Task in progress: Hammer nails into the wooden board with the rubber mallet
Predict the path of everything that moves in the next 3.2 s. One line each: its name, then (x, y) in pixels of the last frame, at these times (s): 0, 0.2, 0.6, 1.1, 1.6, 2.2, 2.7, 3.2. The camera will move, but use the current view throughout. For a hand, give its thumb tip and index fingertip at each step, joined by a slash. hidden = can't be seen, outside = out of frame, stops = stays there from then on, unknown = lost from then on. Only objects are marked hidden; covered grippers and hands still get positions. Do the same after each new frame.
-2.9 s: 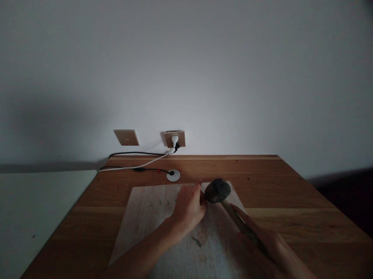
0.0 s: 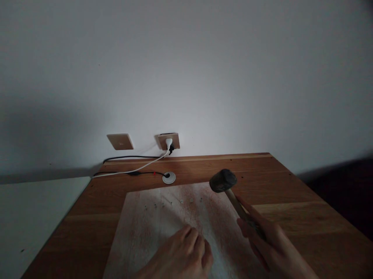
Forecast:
rubber mallet: (232, 197) (232, 197) (239, 194) (235, 196) (235, 196) (237, 205) (235, 207) (234, 206)
left hand: (203, 257)/(203, 248) (209, 254)/(207, 251) (209, 196)/(216, 199) (204, 198)/(215, 201) (205, 199)/(213, 193) (207, 200)/(212, 188) (207, 200)/(211, 180) (207, 200)/(211, 180)
right hand: (241, 216)/(233, 199) (241, 215)/(234, 198) (244, 210)/(240, 195) (241, 214)/(234, 196) (245, 214)/(236, 199) (249, 234)/(238, 206) (248, 239)/(238, 207) (246, 234)/(236, 203)

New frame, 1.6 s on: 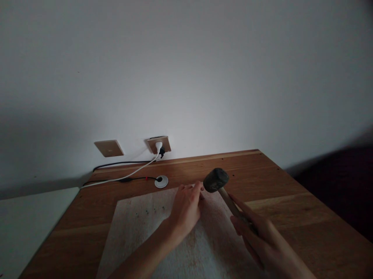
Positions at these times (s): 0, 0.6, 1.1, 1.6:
rubber mallet: (225, 196) (226, 205) (225, 206) (224, 206)
left hand: (198, 201)/(205, 194) (199, 202)/(204, 189) (200, 202)/(203, 182) (199, 202)/(203, 181)
right hand: (234, 213)/(227, 198) (238, 234)/(228, 205) (238, 238)/(229, 207) (235, 234)/(226, 203)

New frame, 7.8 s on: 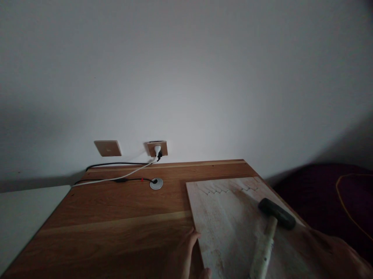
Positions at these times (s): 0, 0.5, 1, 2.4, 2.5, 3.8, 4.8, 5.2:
pale wooden board: (248, 229) (208, 232) (165, 236) stops

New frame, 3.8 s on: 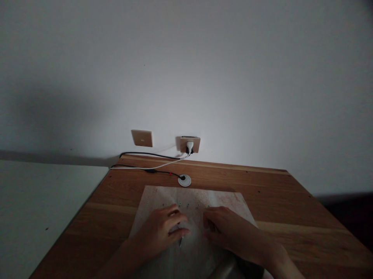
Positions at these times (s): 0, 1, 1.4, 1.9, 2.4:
left hand: (186, 229)/(185, 225) (177, 205)/(183, 207) (177, 206)/(178, 208) (194, 230)/(192, 226) (181, 209)/(194, 206)
right hand: (210, 228)/(209, 234) (213, 207)/(208, 214) (203, 233)/(194, 232) (204, 209)/(198, 210) (204, 209)/(196, 210)

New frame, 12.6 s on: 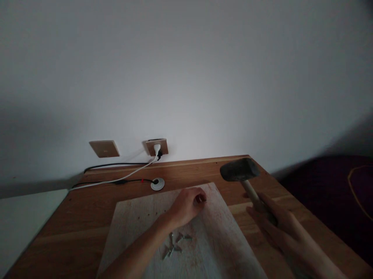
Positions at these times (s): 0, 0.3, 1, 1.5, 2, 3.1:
rubber mallet: (247, 185) (233, 197) (234, 188) (230, 198) (225, 202) (223, 204)
left hand: (200, 205)/(206, 204) (199, 203)/(206, 202) (202, 205)/(209, 204) (201, 204)/(207, 200) (203, 206)/(207, 193) (202, 205)/(207, 193)
right hand: (247, 204)/(243, 199) (243, 215)/(233, 208) (240, 211)/(239, 211) (239, 220)/(239, 225) (238, 223)/(230, 217) (237, 225)/(229, 217)

